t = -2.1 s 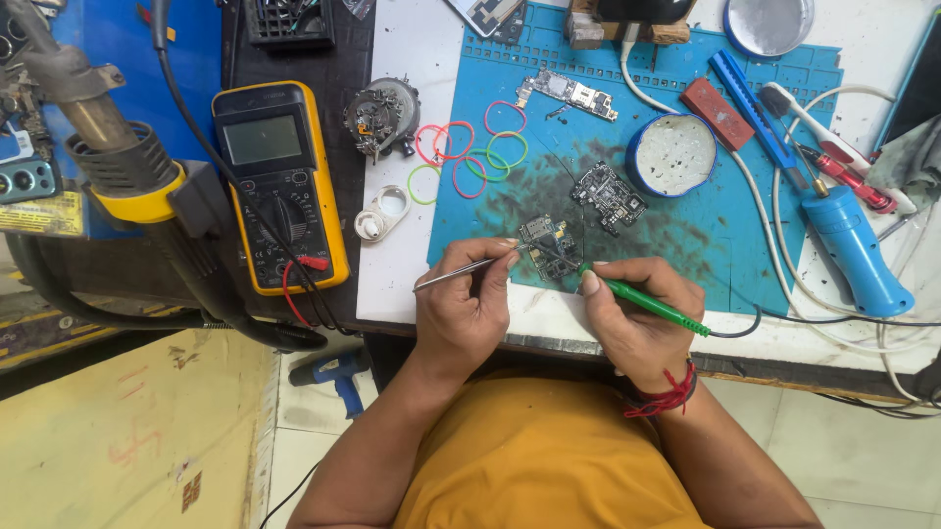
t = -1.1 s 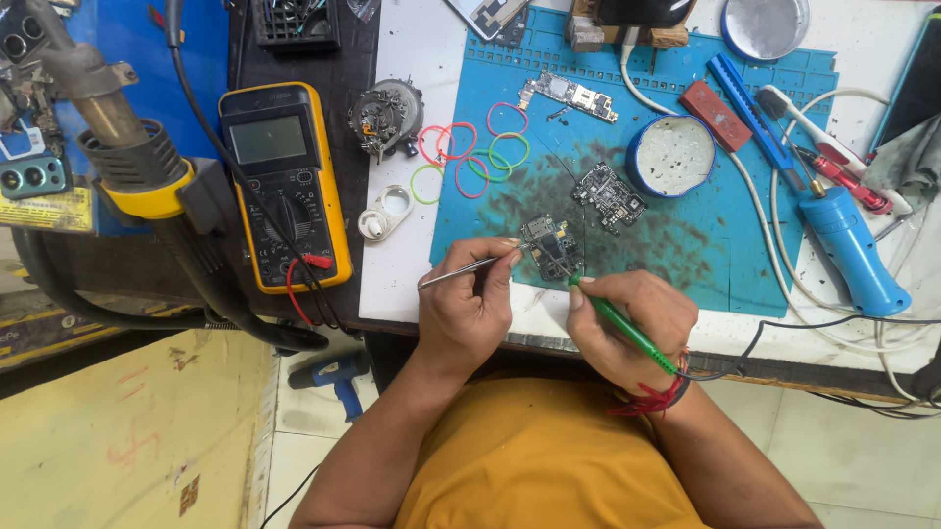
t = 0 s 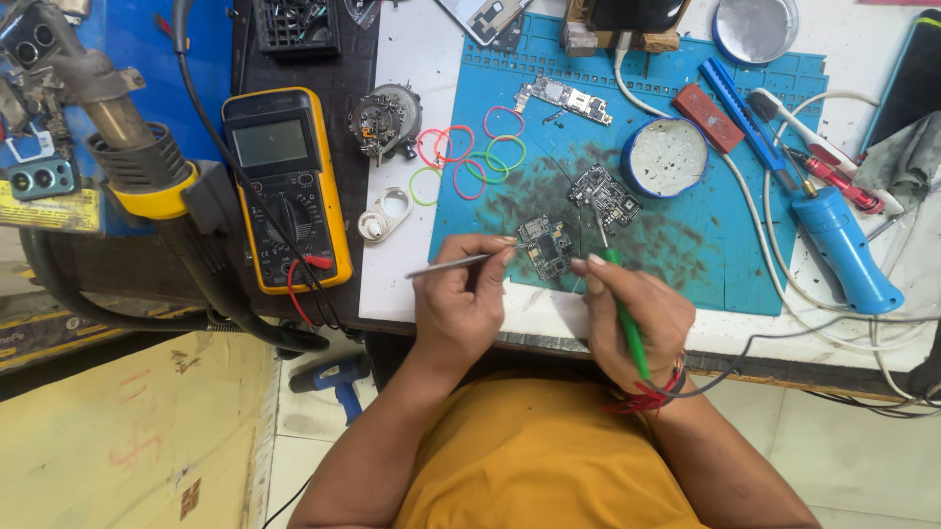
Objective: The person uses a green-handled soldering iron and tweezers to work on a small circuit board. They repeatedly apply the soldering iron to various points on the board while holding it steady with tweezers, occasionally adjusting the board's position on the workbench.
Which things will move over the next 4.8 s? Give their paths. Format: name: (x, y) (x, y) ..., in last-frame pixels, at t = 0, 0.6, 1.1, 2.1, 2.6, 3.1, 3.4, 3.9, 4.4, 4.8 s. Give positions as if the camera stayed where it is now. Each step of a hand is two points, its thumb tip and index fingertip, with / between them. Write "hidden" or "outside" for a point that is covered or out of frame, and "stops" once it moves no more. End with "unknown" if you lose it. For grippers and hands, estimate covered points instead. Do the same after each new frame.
green-handled soldering iron: (623, 306) (603, 281) (622, 325) (614, 329) (612, 329) (614, 328) stops
metal tweezers: (462, 262) (458, 259) (471, 262) (480, 268) stops
left hand: (507, 250)/(497, 243) (508, 250)/(499, 245) (518, 255)/(507, 249) stops
right hand: (588, 277)/(593, 260) (574, 266)/(582, 228) (598, 302)/(611, 300) (586, 304)/(601, 306) (584, 305)/(601, 306) (589, 301)/(604, 303) stops

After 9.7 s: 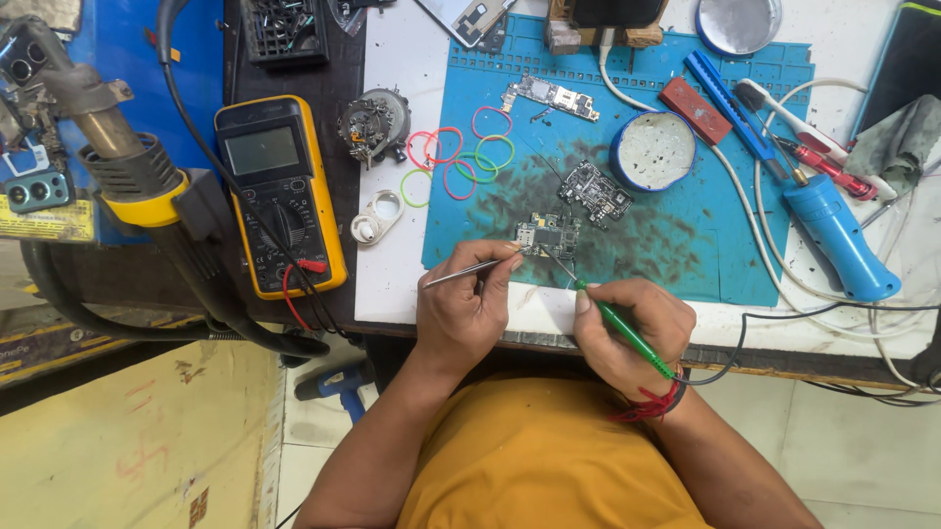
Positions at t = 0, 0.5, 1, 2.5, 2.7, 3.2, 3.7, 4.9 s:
green-handled soldering iron: (612, 316) (590, 295) (627, 287) (631, 301) stops
metal tweezers: (475, 269) (467, 265) (452, 247) (476, 251) stops
right hand: (587, 293)/(598, 292) (554, 294)/(566, 255) (604, 277)/(622, 250) (599, 285)/(612, 283) stops

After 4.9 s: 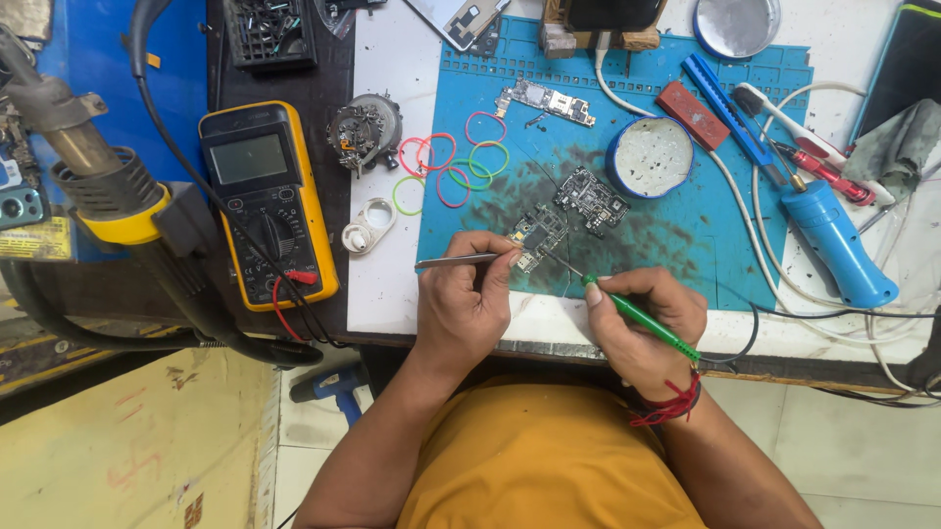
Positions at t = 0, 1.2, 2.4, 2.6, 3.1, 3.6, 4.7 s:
green-handled soldering iron: (622, 303) (633, 302) (625, 303) (635, 303) (651, 296) (723, 271) (705, 278)
metal tweezers: (469, 259) (469, 257) (470, 257) (467, 257) (461, 259) (566, 199) (472, 256)
left hand: (513, 252)/(504, 247) (517, 251)/(508, 243) (514, 248)/(507, 242) (516, 248)/(508, 242) (518, 251)/(510, 229) (613, 188)/(619, 164) (529, 239)/(525, 225)
right hand: (595, 288)/(608, 286) (602, 287)/(616, 283) (596, 289)/(607, 283) (604, 288)/(617, 283) (626, 284)/(635, 270) (704, 253)/(711, 244) (680, 264)/(689, 250)

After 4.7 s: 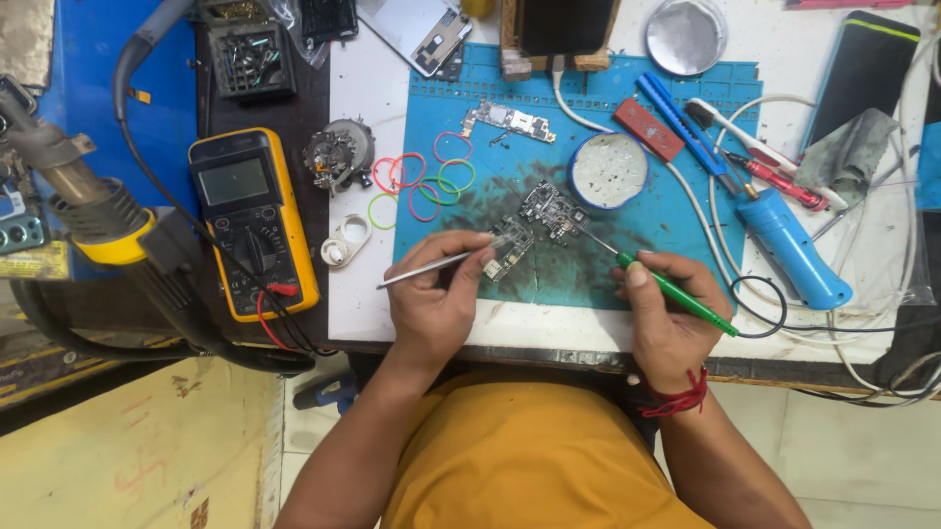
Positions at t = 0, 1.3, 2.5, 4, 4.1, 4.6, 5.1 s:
green-handled soldering iron: (660, 284) (598, 304) stops
metal tweezers: (434, 266) (453, 280) (447, 277) stops
left hand: (488, 249)/(483, 236) (496, 266)/(488, 257) stops
right hand: (637, 271)/(645, 257) (571, 290)/(583, 287) stops

